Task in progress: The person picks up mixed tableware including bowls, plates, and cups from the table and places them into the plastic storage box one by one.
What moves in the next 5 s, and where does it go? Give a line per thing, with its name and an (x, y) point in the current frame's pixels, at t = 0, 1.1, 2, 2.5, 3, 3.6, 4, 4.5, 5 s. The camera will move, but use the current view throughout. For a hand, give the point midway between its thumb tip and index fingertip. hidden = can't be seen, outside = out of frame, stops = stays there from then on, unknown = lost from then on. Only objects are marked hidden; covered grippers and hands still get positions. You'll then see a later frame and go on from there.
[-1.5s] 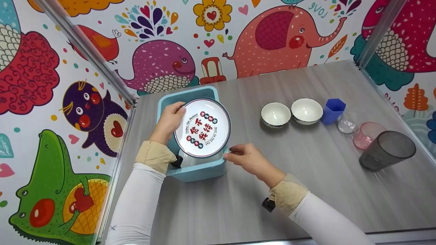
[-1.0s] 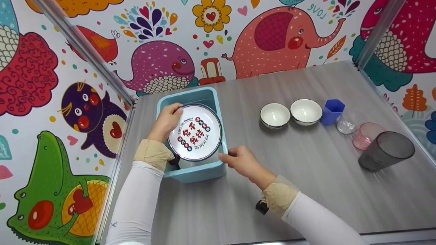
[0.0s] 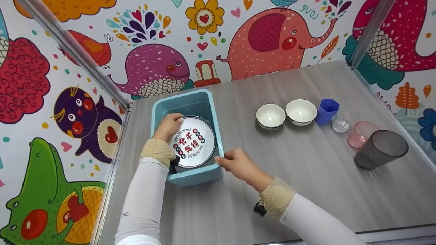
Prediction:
white plate with red characters: (191, 142) (195, 148) (195, 150) (195, 152) (196, 153) (197, 157) stops
left hand: (183, 121) (188, 130) (189, 133) (189, 133) (187, 138) (188, 140) (189, 139) (188, 134) (193, 129)

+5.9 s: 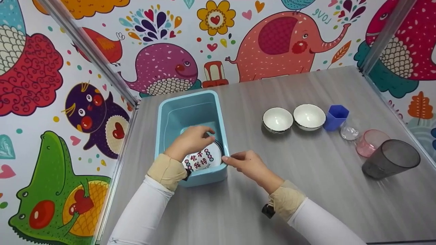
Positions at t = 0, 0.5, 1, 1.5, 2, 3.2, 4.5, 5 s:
white bowl with dark rim: (278, 120) (278, 120) (278, 120) (278, 120) (278, 120) (277, 119) (277, 124) (276, 129)
left hand: (215, 139) (226, 164) stops
right hand: (224, 161) (239, 155) (265, 144) (280, 136) (282, 133) (282, 132) (286, 136) (288, 139)

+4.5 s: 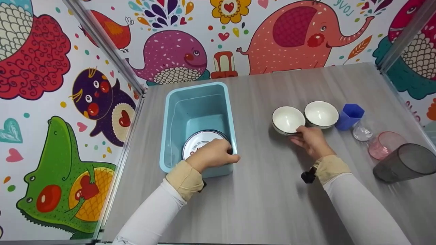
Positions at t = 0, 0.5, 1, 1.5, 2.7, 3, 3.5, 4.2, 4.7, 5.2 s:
white bowl with dark rim: (288, 120) (287, 126) (286, 135) (281, 138) (272, 139) (271, 141) (268, 140) (254, 136) (239, 133) (223, 131)
left hand: (232, 162) (232, 162) (233, 161) (234, 153) (258, 134) (258, 137) (254, 136) (242, 132) (228, 127) (214, 124)
right hand: (296, 133) (298, 136) (300, 142) (296, 145) (288, 146) (287, 148) (283, 148) (272, 147) (252, 156) (234, 158)

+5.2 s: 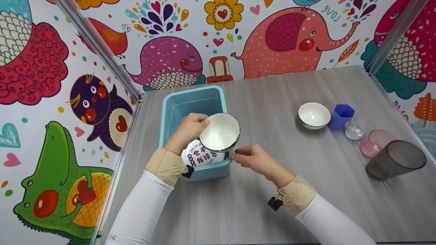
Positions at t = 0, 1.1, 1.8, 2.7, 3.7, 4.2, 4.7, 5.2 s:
white bowl with dark rim: (219, 132) (202, 131) (202, 141) (202, 148) stops
left hand: (211, 125) (199, 120) (200, 130) (202, 137) (202, 138) (203, 130) (201, 122) (207, 117)

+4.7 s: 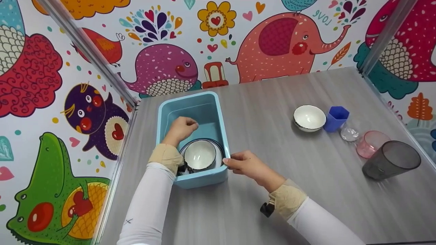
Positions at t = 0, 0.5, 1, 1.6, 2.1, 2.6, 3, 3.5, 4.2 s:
left hand: (197, 128) (203, 123) (213, 128) (229, 143) (231, 150) (234, 154) stops
right hand: (223, 163) (227, 161) (235, 158) (249, 152) (258, 150) (265, 149) (273, 146) (283, 145) (293, 141)

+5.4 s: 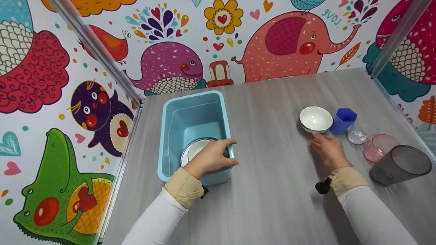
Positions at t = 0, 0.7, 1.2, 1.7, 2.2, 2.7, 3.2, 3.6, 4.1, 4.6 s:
white bowl with dark rim: (316, 120) (316, 119) (315, 120) (315, 120) (316, 121) (315, 121) (307, 123) (302, 126) (297, 130) (289, 133)
right hand: (315, 137) (318, 132) (316, 132) (317, 131) (322, 133) (319, 132) (316, 134) (313, 138) (308, 140) (302, 142)

